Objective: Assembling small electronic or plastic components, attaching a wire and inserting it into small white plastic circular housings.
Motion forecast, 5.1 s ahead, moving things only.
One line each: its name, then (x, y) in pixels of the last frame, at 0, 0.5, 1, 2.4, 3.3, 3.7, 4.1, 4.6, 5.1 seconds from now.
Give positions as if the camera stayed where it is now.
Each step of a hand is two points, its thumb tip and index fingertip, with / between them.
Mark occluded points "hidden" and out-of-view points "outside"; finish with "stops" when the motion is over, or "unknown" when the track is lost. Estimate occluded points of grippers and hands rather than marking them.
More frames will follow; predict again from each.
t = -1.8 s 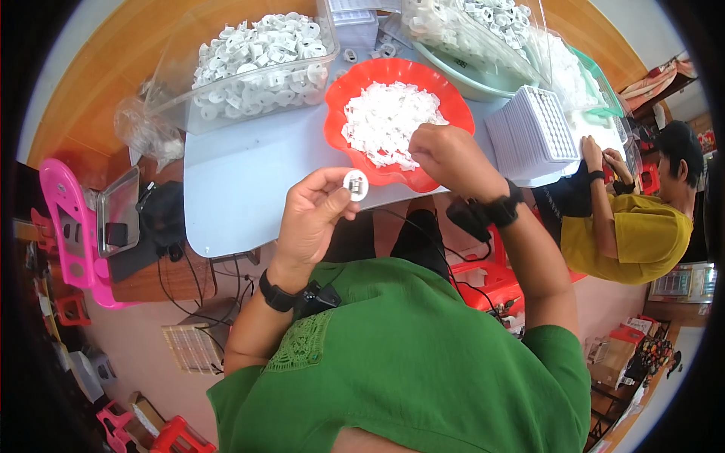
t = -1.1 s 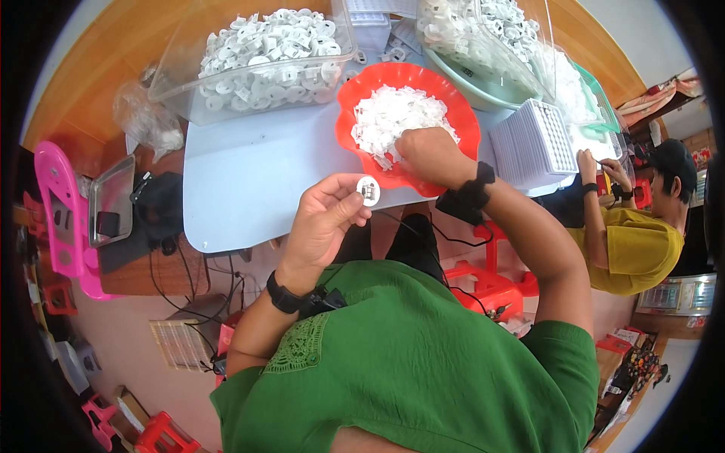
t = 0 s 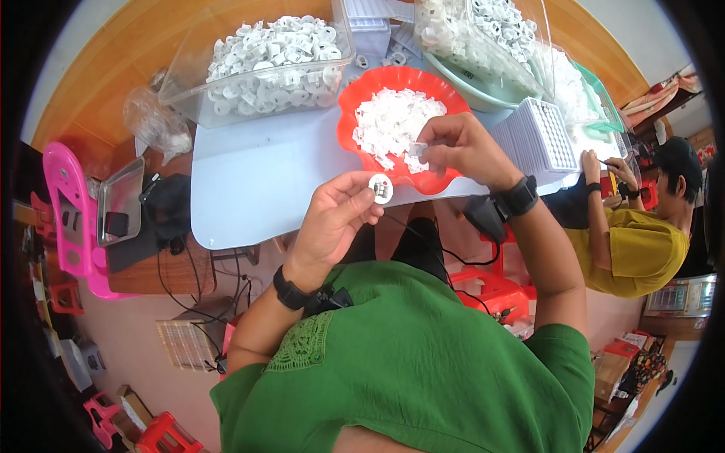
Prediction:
small white plastic cover: (417, 149) (396, 194) (393, 201) hidden hidden hidden hidden hidden hidden
white round plastic housing: hidden hidden hidden hidden hidden hidden (515, 28) (452, 178) (448, 203)
left hand: (369, 191)/(379, 178) (374, 197)/(388, 175) (377, 199)/(391, 176) (387, 189)/(399, 173) (346, 166)/(354, 154) (348, 183)/(351, 163) (338, 186)/(338, 165) (422, 176)/(451, 169) (433, 193)/(449, 187)
right hand: (428, 153)/(422, 154) (415, 195)/(394, 185) (415, 201)/(398, 196) (404, 194)/(412, 194) (515, 32)/(517, 35) (494, 61)/(488, 57) (520, 35)/(516, 29) (472, 203)/(478, 190) (467, 226)/(473, 210)

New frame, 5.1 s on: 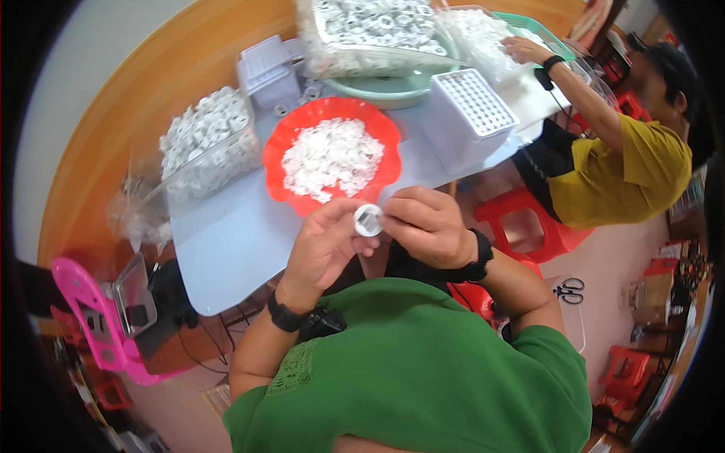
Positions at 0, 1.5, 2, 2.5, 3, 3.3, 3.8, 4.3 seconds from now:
white round plastic housing: (368, 220) (352, 210) (363, 213) (358, 218) (360, 217) (362, 217) (353, 214) (356, 212)
tiny wired metal component: hidden hidden (375, 210) (358, 220) (361, 217) (364, 218) hidden hidden
left hand: (350, 216)/(370, 203) (336, 216)/(352, 194) (351, 222)/(362, 202) (352, 225)/(356, 206) (351, 225)/(357, 205) (356, 223)/(363, 207) (339, 218)/(350, 203) (341, 215)/(352, 199)
right hand: (397, 234)/(389, 219) (468, 76)/(470, 71) (398, 211)/(396, 204) (367, 222)/(377, 220) (373, 216)/(375, 212) (384, 213)/(386, 212) (469, 77)/(474, 79) (476, 76)/(477, 75)

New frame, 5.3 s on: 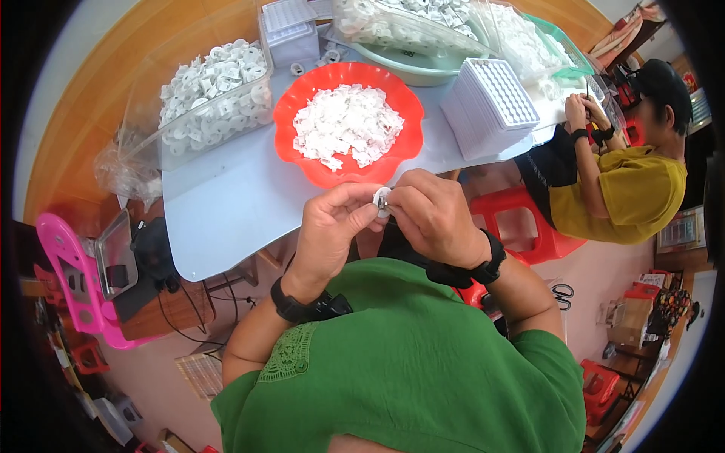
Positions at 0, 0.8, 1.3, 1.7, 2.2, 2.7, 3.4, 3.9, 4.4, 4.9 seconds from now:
white round plastic housing: (383, 202) (385, 196) (387, 200) (384, 201) (384, 191) (382, 194) (322, 193) (288, 196) (309, 192) (338, 189)
small white plastic cover: hidden hidden hidden hidden hidden hidden hidden hidden (360, 146) (370, 171)
left hand: (375, 208)/(382, 188) (376, 204)/(385, 184) (379, 206)/(388, 188) (376, 204)/(386, 190) (386, 203)/(388, 175) (389, 205)/(389, 184) (311, 198)/(320, 177) (274, 200)/(284, 182) (291, 195)/(307, 179) (322, 193)/(336, 175)
right hand: (397, 207)/(403, 204) (397, 200)/(405, 197) (398, 201)/(407, 198) (389, 196)/(400, 187) (397, 198)/(403, 187) (397, 199)/(400, 193) (371, 164)/(369, 163) (351, 160)/(353, 157) (369, 145)/(369, 149) (377, 170)/(367, 158)

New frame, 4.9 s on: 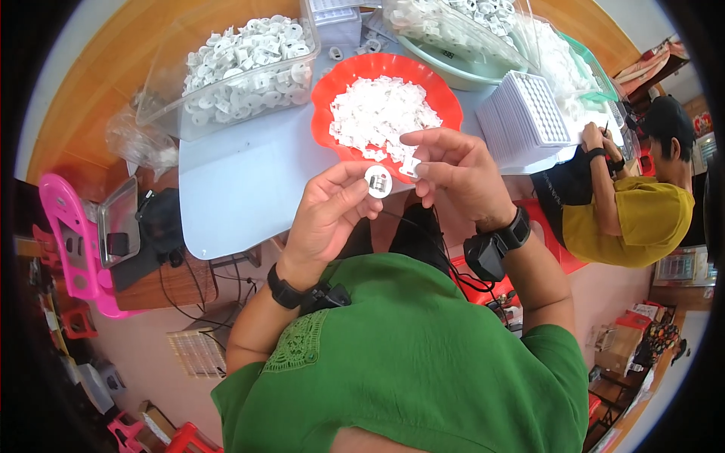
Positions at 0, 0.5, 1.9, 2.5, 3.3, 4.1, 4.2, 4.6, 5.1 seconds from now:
white round plastic housing: (377, 181) (385, 181) (384, 182) (384, 186) (383, 181) (359, 178) (304, 113) hidden hidden
small white plastic cover: (411, 168) (404, 181) (389, 183) (388, 186) hidden hidden hidden hidden hidden
left hand: (361, 184)/(375, 167) (368, 184)/(382, 168) (373, 190)/(384, 165) (374, 192)/(386, 167) (382, 193)/(388, 168) (351, 169)/(361, 156) (286, 105)/(297, 95) (325, 139)/(328, 128) (334, 159)/(340, 143)
right hand: (419, 167)/(410, 154) (412, 179)/(406, 166) (398, 182)/(395, 173) (393, 187)/(394, 177) (392, 185)/(395, 175) (401, 187)/(402, 184) (425, 171)/(430, 169) (493, 15)/(494, 21) (449, 19)/(441, 10)

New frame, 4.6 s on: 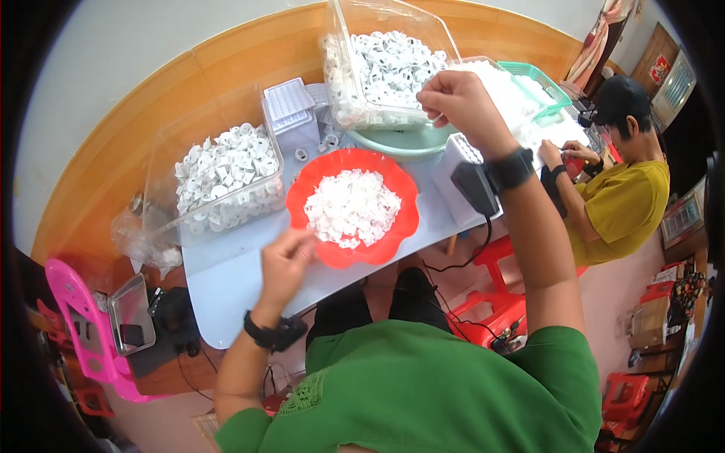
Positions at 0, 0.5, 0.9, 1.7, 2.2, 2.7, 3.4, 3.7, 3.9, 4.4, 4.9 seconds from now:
white round plastic housing: hidden hidden (393, 87) (361, 259) (364, 248) (364, 244) (372, 248) (382, 254) (384, 262) (386, 271) (378, 265)
tiny wired metal component: hidden hidden hidden hidden hidden hidden hidden (412, 241) (387, 259) (386, 271) hidden
left hand: (305, 239)/(306, 228) (316, 253)/(319, 239) (318, 251)/(320, 238) (343, 269)/(360, 238) (353, 253)/(367, 234) (353, 244)/(362, 230) (358, 247)/(368, 232) (372, 258)/(382, 235) (373, 265)/(383, 243) (379, 273)/(388, 252) (371, 268)/(379, 250)
right hand: (419, 96)/(422, 100) (391, 101)/(383, 93) (401, 91)/(396, 83) (375, 270)/(368, 246) (380, 262)/(383, 255) (474, 166)/(472, 160) (480, 127)/(480, 128) (430, 236)/(429, 231) (401, 260)/(407, 258) (398, 268)/(402, 263) (461, 175)/(458, 173)

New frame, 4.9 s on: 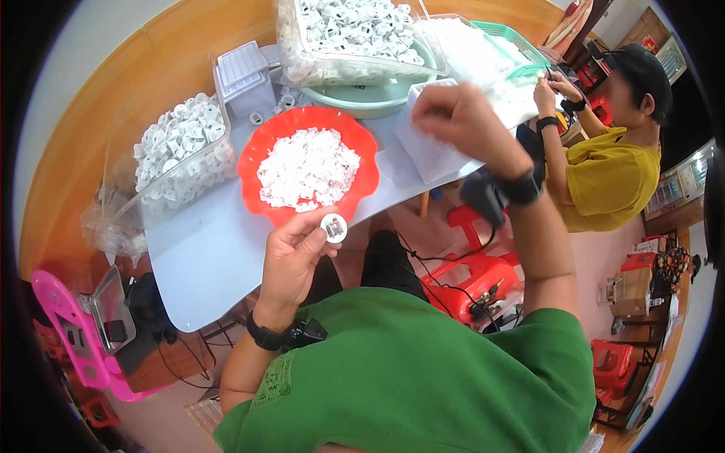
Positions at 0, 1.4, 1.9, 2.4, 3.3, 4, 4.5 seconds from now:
white round plastic housing: (333, 228) (337, 241) (337, 241) (343, 244) (330, 245) (322, 253) (267, 256)
left hand: (325, 231)/(334, 211) (325, 245)/(335, 225) (329, 245)/(338, 228) (335, 247)/(346, 233) (334, 254)/(335, 236) (329, 257)/(329, 244) (253, 257)/(265, 241)
right hand: (422, 124)/(419, 122) (355, 242)/(361, 238) (356, 244)/(361, 238) (355, 237)/(362, 229) (348, 256)/(348, 250) (339, 253)/(336, 254) (323, 200)/(321, 195)

